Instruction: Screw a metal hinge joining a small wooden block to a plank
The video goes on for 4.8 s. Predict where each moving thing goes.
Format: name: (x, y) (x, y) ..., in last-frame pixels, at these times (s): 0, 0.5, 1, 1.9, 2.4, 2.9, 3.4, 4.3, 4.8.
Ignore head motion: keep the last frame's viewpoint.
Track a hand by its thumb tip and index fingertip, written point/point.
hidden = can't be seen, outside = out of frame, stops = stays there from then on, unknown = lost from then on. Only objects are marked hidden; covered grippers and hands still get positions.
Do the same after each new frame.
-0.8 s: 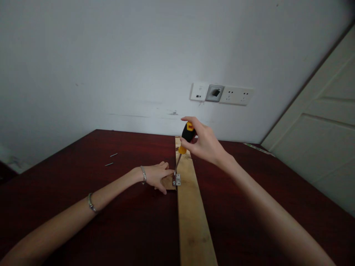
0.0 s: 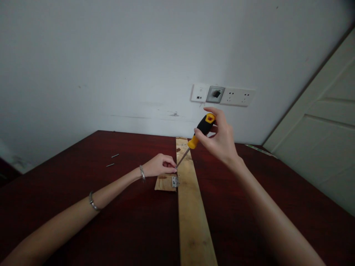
yellow and black screwdriver: (194, 142) (204, 141) (199, 143) (197, 144) (192, 151) (188, 156) (185, 158) stops
silver screw: (175, 170) (165, 157) (111, 156) (108, 163) stops
left hand: (177, 172)/(176, 171) (166, 156)/(166, 157) (116, 153)/(114, 155) (126, 151)/(123, 151) (168, 200)/(174, 171) (172, 197)/(174, 178) stops
right hand: (198, 130)/(203, 110) (209, 130)/(217, 110) (202, 132)/(210, 112) (200, 133)/(206, 114) (194, 141)/(197, 120) (189, 148)/(190, 127) (186, 151)/(187, 130) stops

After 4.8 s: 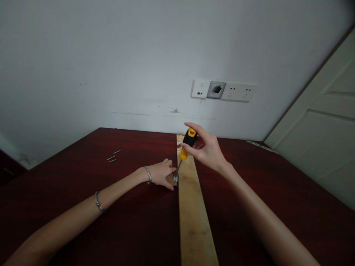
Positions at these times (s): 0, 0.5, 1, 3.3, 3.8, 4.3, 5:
yellow and black screwdriver: (184, 154) (183, 154) (180, 159) (182, 156) (182, 156) (182, 156) (189, 145)
left hand: (174, 191)/(175, 175) (174, 191)/(176, 173) (173, 192)/(177, 174) (170, 193)/(177, 172) (170, 193)/(177, 172) (170, 193)/(177, 172) (172, 176)/(175, 167)
right hand: (184, 145)/(184, 125) (186, 147)/(180, 126) (181, 148)/(172, 131) (179, 149)/(171, 132) (180, 151)/(170, 132) (180, 148)/(172, 130) (193, 132)/(193, 115)

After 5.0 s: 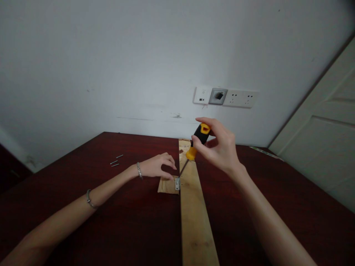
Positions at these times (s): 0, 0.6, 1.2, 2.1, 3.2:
yellow and black screwdriver: (192, 152) (204, 143) (145, 165) hidden (125, 172)
silver screw: (178, 180) (176, 174) (106, 158) (100, 163) (98, 165)
left hand: (174, 182)/(178, 173) (175, 177)/(173, 179) (105, 159)/(104, 163) (100, 165)/(98, 166) (166, 198)/(173, 176)
right hand: (196, 138)/(195, 122) (209, 129)/(218, 109) (142, 149)/(145, 149) unknown

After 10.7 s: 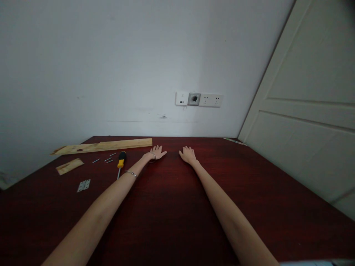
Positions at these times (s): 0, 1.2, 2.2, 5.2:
long wooden plank: (108, 146) (108, 146) (108, 146) (177, 169)
left hand: (166, 152)/(161, 147) (164, 153)/(160, 148) (164, 153)/(160, 148) (146, 148)/(156, 143)
right hand: (179, 151)/(183, 149) (181, 152)/(183, 151) (181, 153)/(183, 151) (206, 213)/(203, 177)

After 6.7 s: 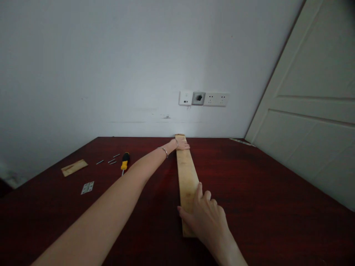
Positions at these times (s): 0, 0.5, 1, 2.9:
long wooden plank: (187, 176) (187, 176) (188, 176) (189, 184)
right hand: (184, 205)/(201, 185) (184, 205)/(200, 186) (184, 206)/(200, 187) (122, 156)/(119, 152)

